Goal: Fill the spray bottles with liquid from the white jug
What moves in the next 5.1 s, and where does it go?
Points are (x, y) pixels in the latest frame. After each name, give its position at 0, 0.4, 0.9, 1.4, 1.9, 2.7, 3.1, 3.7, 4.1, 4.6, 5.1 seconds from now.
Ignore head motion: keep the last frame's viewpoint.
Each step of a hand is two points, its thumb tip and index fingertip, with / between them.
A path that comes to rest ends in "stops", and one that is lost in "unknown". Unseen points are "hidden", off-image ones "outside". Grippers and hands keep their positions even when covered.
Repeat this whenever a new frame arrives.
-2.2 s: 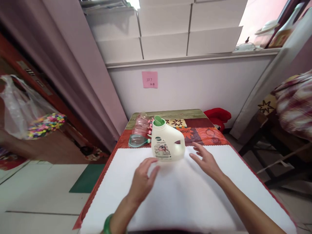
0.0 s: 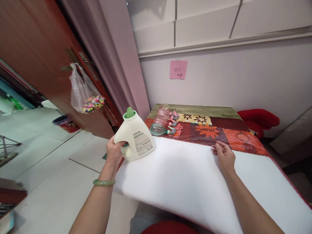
right hand: (216, 143)/(217, 142) (213, 142)/(213, 142) (178, 147)/(178, 131) (178, 153)/(181, 130) (196, 127)/(204, 114) (196, 124)/(207, 104) (191, 135)/(196, 116) (215, 101)/(201, 129) (212, 100)/(201, 126) (203, 109)/(198, 132) (184, 139)/(185, 141)

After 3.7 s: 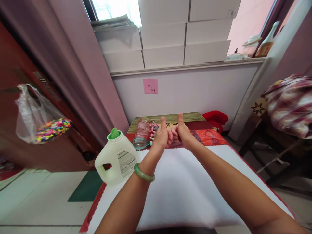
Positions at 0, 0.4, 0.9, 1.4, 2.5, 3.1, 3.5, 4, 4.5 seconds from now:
clear green spray bottle body: (140, 144) (140, 144) (140, 144) (140, 144) (152, 139) (165, 151) (168, 152) stops
grey and green trigger spray head with tube: (154, 142) (154, 142) (154, 142) (154, 142) (168, 137) (164, 138) (169, 140) stops
left hand: (162, 117)/(171, 139) (160, 115)/(171, 138) (161, 125)/(170, 143) (165, 168)/(165, 161) (165, 167)/(162, 158) unknown
right hand: (182, 112)/(178, 135) (180, 111)/(177, 133) (176, 118)/(176, 138) (167, 148)/(168, 149) (169, 142)/(168, 139) (170, 149)/(164, 140) (170, 148)/(173, 142) (161, 142)/(166, 149) (163, 147)/(167, 138)

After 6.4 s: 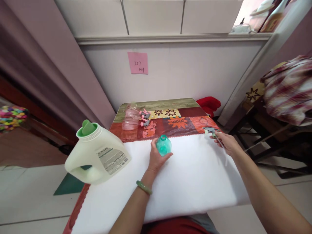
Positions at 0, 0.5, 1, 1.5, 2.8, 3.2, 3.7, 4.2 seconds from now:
white detergent jug with green spout: (97, 155) (97, 155) (97, 155) (97, 155) (111, 157) (123, 161) (113, 167) (115, 162)
clear green spray bottle body: (163, 146) (164, 141) (170, 140) stops
left hand: (172, 153)/(158, 139) (172, 148)/(159, 135) (177, 147)/(165, 133) (160, 156)/(151, 144) (86, 161)/(83, 164) (101, 161)/(97, 161) (37, 202)/(78, 176) (96, 181)/(94, 164)
right hand: (212, 132)/(212, 135) (220, 136)/(224, 135) (203, 142)/(203, 139) (193, 146)/(189, 149) (131, 166)/(138, 142) (132, 171)/(131, 157) (132, 170)/(131, 155) (136, 167)/(134, 149)

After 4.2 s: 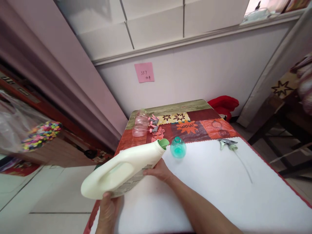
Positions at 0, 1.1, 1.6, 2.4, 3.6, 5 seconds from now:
white detergent jug with green spout: (124, 170) (127, 160) stops
left hand: (107, 188)/(107, 170) (115, 172)/(107, 159) (116, 170)/(108, 158) (117, 169)/(107, 156) stops
right hand: (142, 176)/(142, 157) (148, 165)/(147, 149) stops

